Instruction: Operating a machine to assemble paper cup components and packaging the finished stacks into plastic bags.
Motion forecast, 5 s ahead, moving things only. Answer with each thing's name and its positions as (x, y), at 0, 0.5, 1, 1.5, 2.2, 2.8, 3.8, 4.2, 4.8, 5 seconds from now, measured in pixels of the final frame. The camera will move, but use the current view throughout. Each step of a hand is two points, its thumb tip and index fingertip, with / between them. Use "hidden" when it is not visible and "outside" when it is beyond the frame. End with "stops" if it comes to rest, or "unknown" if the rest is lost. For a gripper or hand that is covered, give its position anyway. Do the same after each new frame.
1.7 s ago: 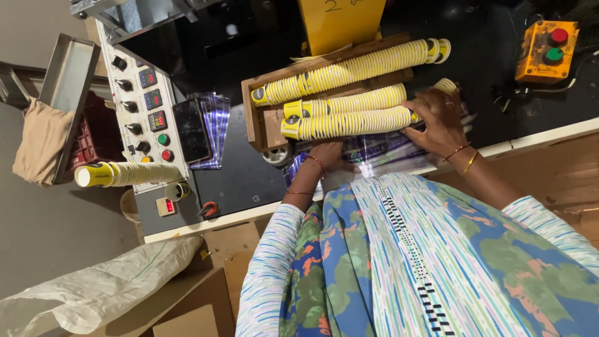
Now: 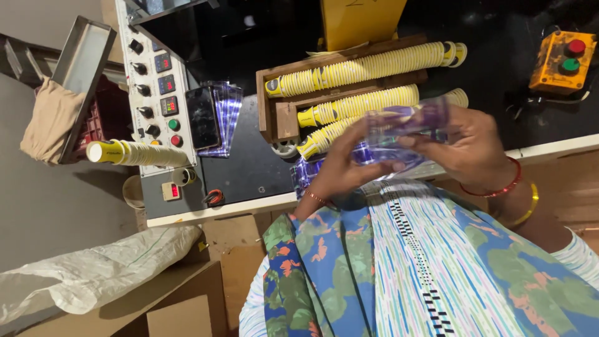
long yellow paper cup stack: (363, 69) (363, 69) (363, 69) (363, 69) (363, 69) (363, 69) (363, 69) (363, 69) (382, 69) (359, 71)
clear purple-printed plastic bag: (407, 131) (429, 111) (437, 147) (387, 160) (398, 164) (392, 159) (392, 146) (373, 156) (380, 154) (382, 144)
left hand: (397, 165)/(390, 124) (321, 141)/(319, 135) (338, 147)/(338, 150) (380, 158)/(368, 172) (392, 163)/(372, 180) (386, 160)/(368, 170) (370, 127)/(365, 132) (360, 128)/(351, 134) (350, 128)/(343, 124) (342, 124)/(336, 129)

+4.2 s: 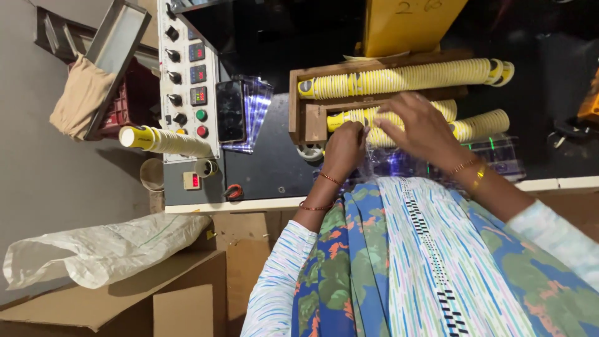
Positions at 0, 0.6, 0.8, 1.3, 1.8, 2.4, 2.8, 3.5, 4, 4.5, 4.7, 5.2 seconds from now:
long yellow paper cup stack: (402, 79) (402, 82) (400, 74) (398, 70) (400, 77) (392, 75) (399, 61) (393, 74) (394, 73) (379, 76) (361, 79) (373, 78)
clear purple-printed plastic bag: (379, 159) (386, 157) (389, 148) (382, 153) (395, 156) (406, 150) (412, 147) (452, 137) (454, 137) (449, 136) (437, 130) (371, 132)
left hand: (367, 130)/(358, 136) (356, 130)/(350, 125) (348, 125)/(342, 130) (341, 140)/(337, 140) (354, 142)/(348, 140) (368, 129)/(370, 136) (370, 127)/(378, 135) (433, 111)/(429, 107) (440, 102)/(434, 95) (440, 98)/(430, 96) (414, 94)/(410, 93) (320, 95)/(316, 89)
right hand: (377, 125)/(383, 115) (357, 110)/(350, 82) (364, 106)/(357, 79) (365, 103)/(358, 76) (352, 107)/(347, 84) (515, 39)/(525, 27) (513, 36)/(516, 27) (447, 76)/(456, 45) (468, 75)/(489, 49) (454, 71)/(463, 59) (456, 64)/(466, 56) (426, 80)/(432, 77)

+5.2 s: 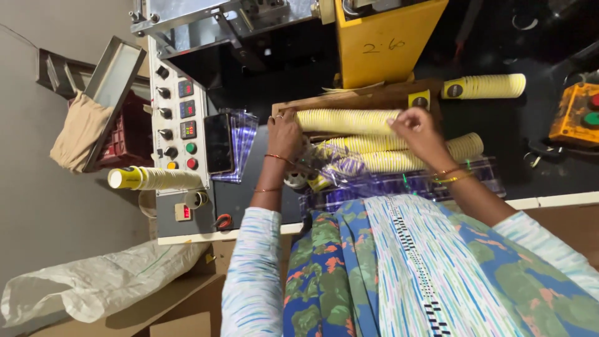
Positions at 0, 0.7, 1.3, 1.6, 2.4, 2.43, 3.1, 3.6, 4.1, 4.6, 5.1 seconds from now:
long yellow paper cup stack: (344, 122) (387, 169) (390, 165) (386, 163) (394, 164) (395, 163) (359, 73) (446, 203) (458, 188) (406, 148) (371, 171)
clear purple-printed plastic bag: (346, 168) (351, 167) (335, 114) (345, 150) (373, 66) (375, 81) (366, 80) (438, 191) (445, 167) (399, 131) (371, 160)
left hand: (299, 134)/(296, 128) (360, 114)/(364, 101) (332, 49)/(336, 43) (374, 108)/(376, 86) (389, 130)/(388, 116) (389, 144)/(387, 131) (440, 191)/(446, 185) (426, 193)/(443, 141) (407, 144)/(414, 133) (391, 136)/(390, 117) (372, 143)/(376, 125)
right hand: (391, 125)/(397, 122) (386, 136)/(371, 65) (392, 131)/(364, 71) (398, 146)/(359, 83) (404, 144)/(390, 125) (409, 152)/(393, 134) (396, 145)/(406, 99) (462, 190)/(454, 201) (482, 89)/(467, 98) (407, 147)/(409, 141) (419, 119)/(413, 111)

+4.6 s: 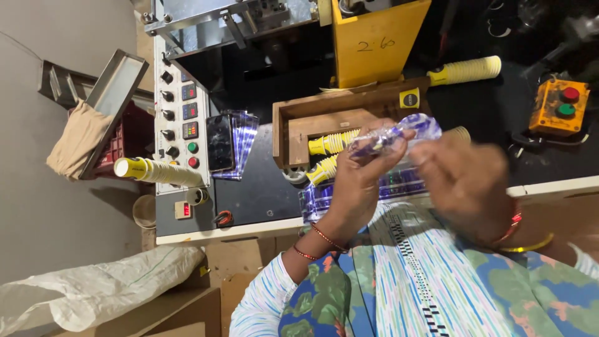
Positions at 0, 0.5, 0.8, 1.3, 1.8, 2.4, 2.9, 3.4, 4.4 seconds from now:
long yellow paper cup stack: (416, 159) (382, 182) (380, 189) (315, 247) outside hidden hidden hidden hidden
clear purple-printed plastic bag: (407, 142) (379, 170) (378, 177) (323, 232) outside hidden hidden hidden hidden
short yellow paper cup stack: (464, 71) (464, 71) (464, 71) hidden hidden (403, 124) (424, 130) (340, 182) (253, 172)
single yellow paper cup: (410, 98) (410, 98) (410, 98) (410, 98) (410, 98) (410, 98) (304, 194) (311, 198) hidden
left hand: (399, 147)/(397, 128) (380, 154)/(385, 136) (379, 159)/(378, 142) (348, 246)/(318, 205) outside (287, 263)/(287, 253) (333, 190)/(322, 174) (342, 191)/(323, 156) (293, 218)/(290, 207)
right hand: (415, 158)/(417, 152) (428, 131)/(422, 123) (391, 153)/(394, 137) unknown

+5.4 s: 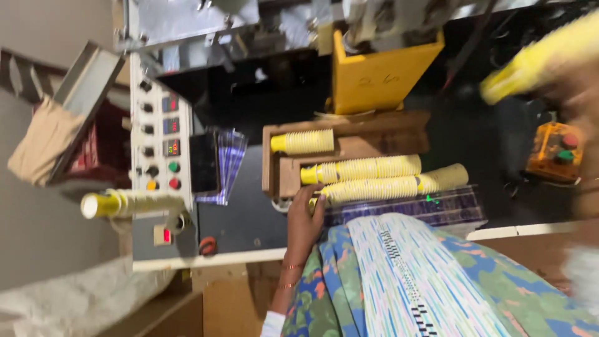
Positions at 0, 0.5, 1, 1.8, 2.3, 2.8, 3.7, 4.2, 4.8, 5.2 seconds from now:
yellow paper cup stack: (543, 61) (339, 135) (343, 146) (351, 131) stops
single yellow paper cup: hidden hidden (417, 142) (423, 125) stops
clear purple-printed plastic bag: hidden hidden hidden (397, 205) (393, 201) (391, 199) (380, 205) (385, 216) (384, 206) (390, 203)
left hand: (322, 195)/(318, 187) (324, 196)/(324, 187) (367, 157)/(370, 152) (349, 215)/(355, 206) (348, 216)/(346, 208) (324, 222)/(331, 209) (362, 196)/(362, 192) (370, 209)/(367, 199) (379, 206)/(361, 221) (390, 210)/(364, 217)
right hand: outside/(592, 84) (401, 150)/(401, 136) (400, 144)/(397, 138) (444, 166)/(444, 158) (399, 212)/(400, 200) (449, 180)/(445, 173) (391, 224)/(386, 183) (395, 199)/(390, 191) (390, 198)/(399, 191) (399, 190)/(403, 190)

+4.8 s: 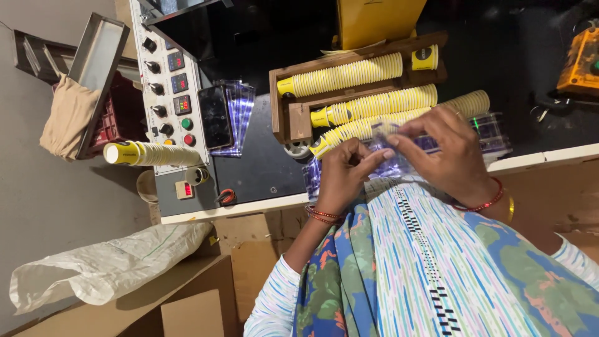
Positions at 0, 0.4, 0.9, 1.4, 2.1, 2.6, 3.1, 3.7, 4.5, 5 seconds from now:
yellow paper cup stack: (342, 76) (342, 76) (342, 76) (342, 76) (378, 112) (448, 138) (437, 163) (420, 158) (485, 237) (478, 182)
clear purple-printed plastic bag: (388, 152) (396, 148) (393, 145) (379, 148) (355, 148) (385, 122) (381, 112) (414, 135) (484, 196) (466, 147)
left hand: (385, 152)/(366, 169) (396, 155)/(369, 165) (385, 140)/(378, 126) (366, 103)/(361, 108) (314, 98)/(313, 97) (381, 62)/(384, 58) (382, 8)/outside (439, 232)/(450, 222) (471, 218)/(499, 155) (432, 155)/(441, 130)
right hand: (394, 142)/(405, 134) (407, 133)/(412, 133) (404, 131)/(408, 137) (382, 178)/(392, 177) (418, 114)/(431, 98) (447, 90)/(439, 16) (418, 108)/(398, 48) (471, 239)/(452, 184) (477, 204)/(467, 206) (540, 70)/(527, 70)

